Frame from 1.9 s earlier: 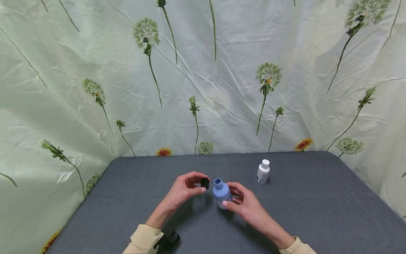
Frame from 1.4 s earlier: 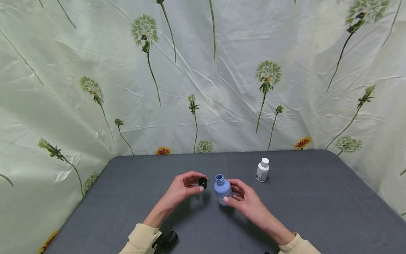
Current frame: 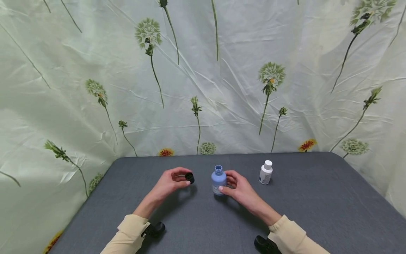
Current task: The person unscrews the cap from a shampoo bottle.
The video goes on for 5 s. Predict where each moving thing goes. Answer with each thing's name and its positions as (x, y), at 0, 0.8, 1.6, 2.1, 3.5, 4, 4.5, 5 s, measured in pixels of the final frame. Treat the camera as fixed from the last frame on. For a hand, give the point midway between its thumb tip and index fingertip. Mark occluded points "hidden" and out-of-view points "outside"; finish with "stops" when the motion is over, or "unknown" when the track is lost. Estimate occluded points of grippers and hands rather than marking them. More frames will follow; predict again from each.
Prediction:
blue shampoo bottle: (219, 181) (213, 174) (206, 172) (201, 173) (198, 173) stops
black bottle cap: (190, 178) (185, 175) (181, 175) (179, 175) (177, 179) stops
left hand: (189, 179) (184, 175) (180, 175) (177, 177) (175, 181) (174, 180) (168, 182) (173, 187)
right hand: (218, 181) (213, 174) (205, 172) (200, 172) (196, 174) (197, 174) (204, 175) (211, 180)

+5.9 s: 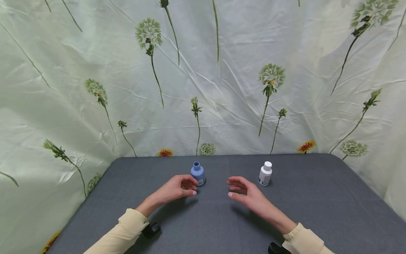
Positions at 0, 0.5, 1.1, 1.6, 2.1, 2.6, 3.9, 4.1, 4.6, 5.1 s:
left hand: (195, 192) (209, 192) (223, 187) (235, 177) (242, 174) (252, 169) (267, 167) stops
right hand: (227, 188) (238, 191) (256, 190) (267, 185) (274, 185) (270, 178) (263, 174) stops

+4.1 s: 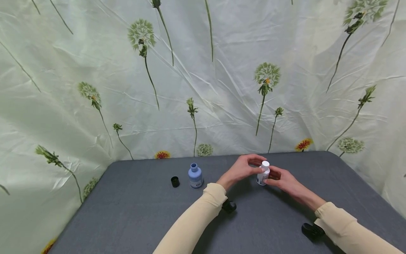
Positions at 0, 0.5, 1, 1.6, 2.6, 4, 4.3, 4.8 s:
small white bottle with white cap: (263, 174) (263, 174) (263, 175) (261, 175) (254, 175) (244, 179) (241, 182) (237, 186)
left hand: (265, 167) (267, 167) (266, 166) (264, 166) (254, 165) (244, 168) (240, 171) (235, 175)
right hand: (261, 174) (261, 174) (261, 175) (260, 176) (252, 175) (242, 180) (239, 183) (234, 185)

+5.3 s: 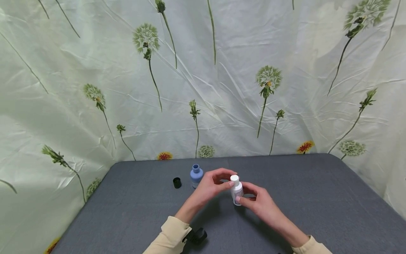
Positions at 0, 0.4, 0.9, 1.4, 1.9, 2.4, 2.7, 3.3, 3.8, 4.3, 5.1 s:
small white bottle with white cap: (237, 191) (235, 195) (234, 202) (232, 202) (232, 198) stops
left hand: (235, 180) (233, 184) (230, 190) (226, 194) (229, 187) (228, 188) (227, 188) (227, 188) (228, 187) (226, 191) (228, 188)
right hand: (233, 191) (233, 195) (231, 202) (229, 203) (230, 199) stops

